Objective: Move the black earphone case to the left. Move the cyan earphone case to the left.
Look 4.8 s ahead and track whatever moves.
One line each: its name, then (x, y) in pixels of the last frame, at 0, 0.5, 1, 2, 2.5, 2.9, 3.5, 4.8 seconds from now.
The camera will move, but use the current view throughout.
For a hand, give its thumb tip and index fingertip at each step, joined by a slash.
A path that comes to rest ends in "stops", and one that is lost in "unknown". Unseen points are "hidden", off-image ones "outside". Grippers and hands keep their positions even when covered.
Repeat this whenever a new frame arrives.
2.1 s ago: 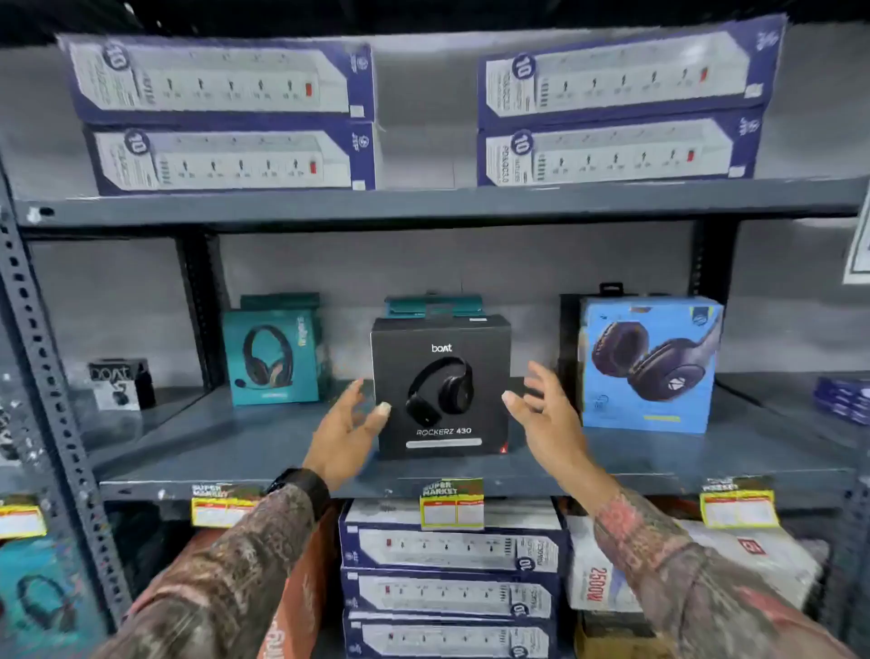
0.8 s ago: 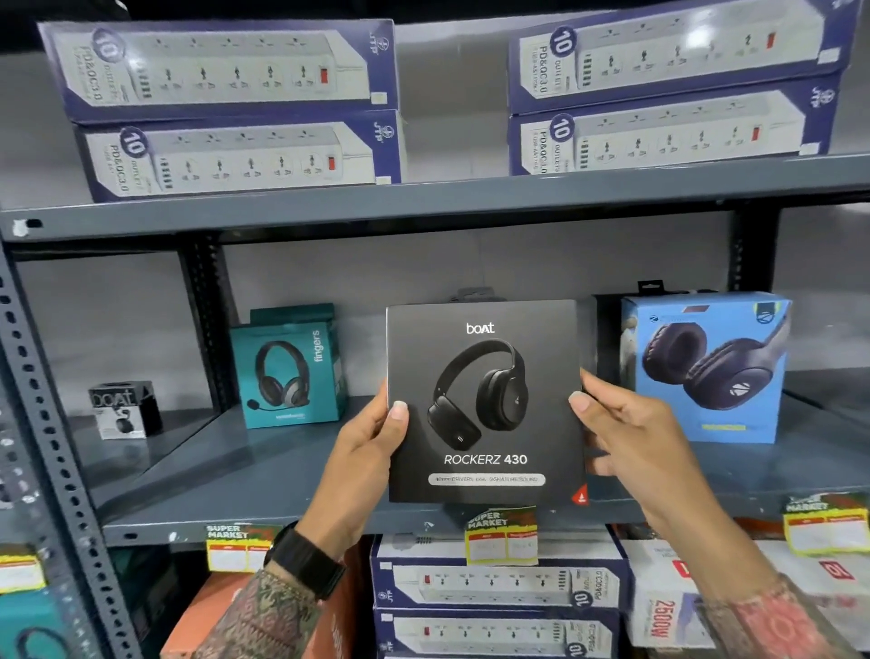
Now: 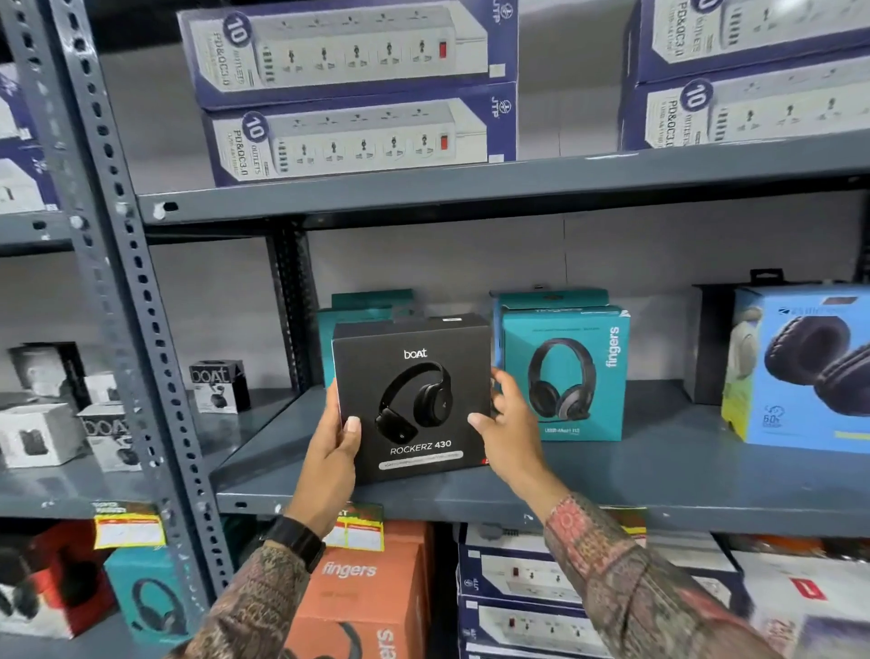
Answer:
cyan Fingers headphone box: (564, 372) (564, 372) (564, 372) (564, 363) (616, 372) (616, 381) (603, 384) (275, 420)
left hand: (351, 422)/(343, 376) (345, 441)/(325, 402) (544, 409)/(527, 370) (527, 387)/(517, 363) (554, 394)/(547, 355) (557, 405)/(547, 363) (546, 410)/(537, 365) (196, 467)/(201, 427)
right hand: (474, 419)/(484, 368) (496, 436)/(507, 381) (661, 407)/(672, 366) (618, 395)/(627, 347) (698, 400)/(728, 346) (705, 411)/(730, 355) (704, 419)/(721, 357) (339, 448)/(343, 387)

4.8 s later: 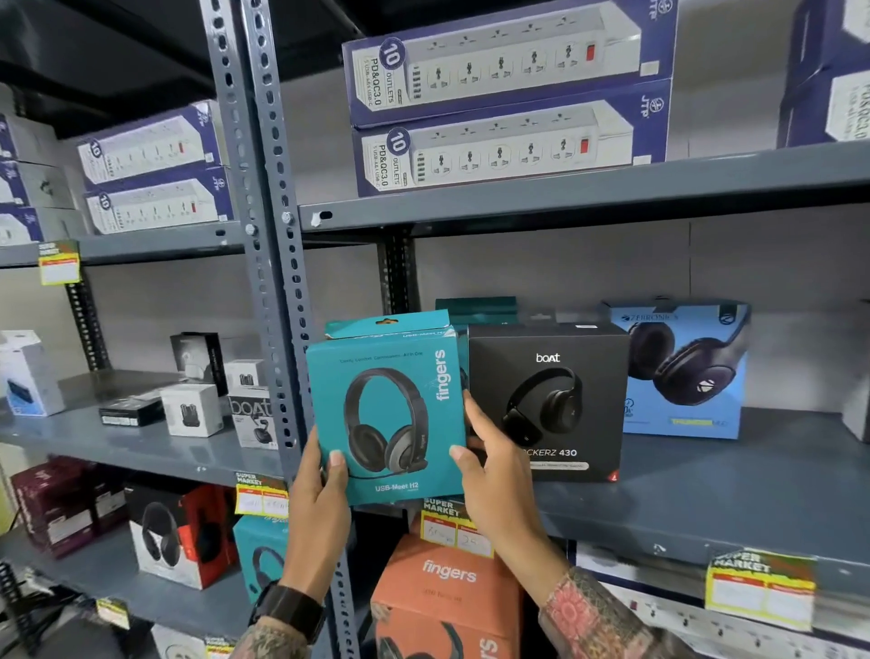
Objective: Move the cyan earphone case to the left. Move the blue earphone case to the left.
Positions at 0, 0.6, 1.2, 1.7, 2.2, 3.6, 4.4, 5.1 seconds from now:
cyan Fingers headphone box: (389, 416) (412, 408) (385, 408) stops
blue Zebronics headphone box: outside outside outside outside outside (765, 396) (735, 402) (721, 401)
left hand: (333, 452)/(337, 416) (366, 444)/(358, 408) (467, 432)/(474, 413) outside outside (708, 413)/(694, 369) (690, 437)/(667, 407) (529, 412)/(483, 394)
right hand: (460, 448)/(466, 389) (468, 457)/(478, 396) (614, 445)/(627, 393) outside outside outside (837, 455)/(858, 407) (631, 433)/(650, 393)

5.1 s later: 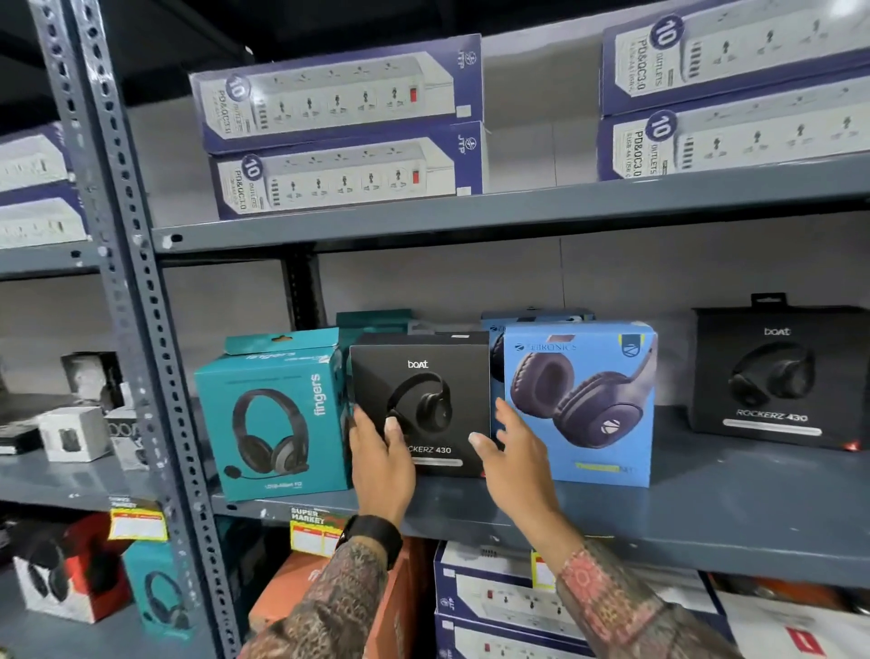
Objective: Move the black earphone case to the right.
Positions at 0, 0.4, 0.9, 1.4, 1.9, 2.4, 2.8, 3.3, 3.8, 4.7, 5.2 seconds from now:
black boAt headphone box: (420, 405) (422, 409) (432, 431) (666, 416) (862, 419) (843, 409) (853, 410) (813, 404) (825, 407) (826, 401) (851, 396)
left hand: (387, 421)/(350, 405) (389, 432)/(354, 420) (370, 449)/(345, 422) (567, 438)/(545, 373) (742, 450)/(728, 380) (778, 445)/(740, 396) (757, 374)/(716, 374) (703, 345)/(751, 365) (711, 361)/(765, 377) (730, 367)/(741, 391) (730, 375)/(731, 391)
right hand: (474, 435)/(498, 398) (478, 438)/(497, 402) (508, 464)/(519, 418) (801, 479)/(844, 414) outside outside outside outside/(856, 377) outside/(854, 377) outside outside

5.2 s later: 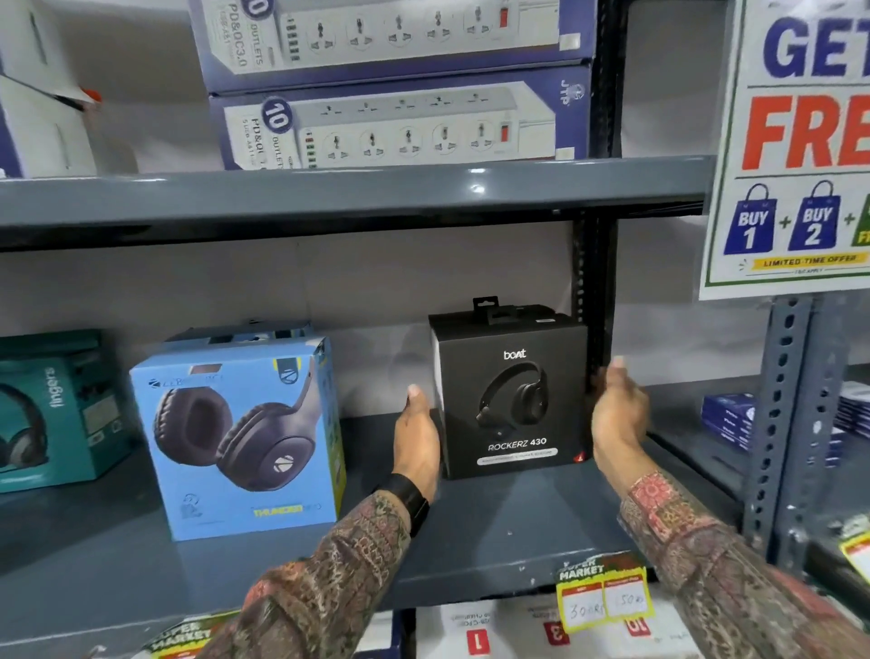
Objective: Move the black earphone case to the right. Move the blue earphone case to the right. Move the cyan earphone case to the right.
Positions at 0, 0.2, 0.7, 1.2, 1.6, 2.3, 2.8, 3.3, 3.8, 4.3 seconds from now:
cyan Fingers headphone box: outside outside outside outside outside outside outside (4, 453) (26, 452) (41, 447)
left hand: (419, 388)/(436, 400) (404, 432)/(388, 388) (103, 412)/(193, 420) (125, 408)/(193, 414) (132, 407)/(206, 417) outside outside outside outside outside
right hand: (617, 360)/(593, 377) (553, 369)/(543, 363) (271, 433)/(317, 391) (267, 423)/(315, 387) (265, 434)/(274, 418) (118, 508)/(128, 489) outside outside outside/(90, 417) outside/(21, 441)

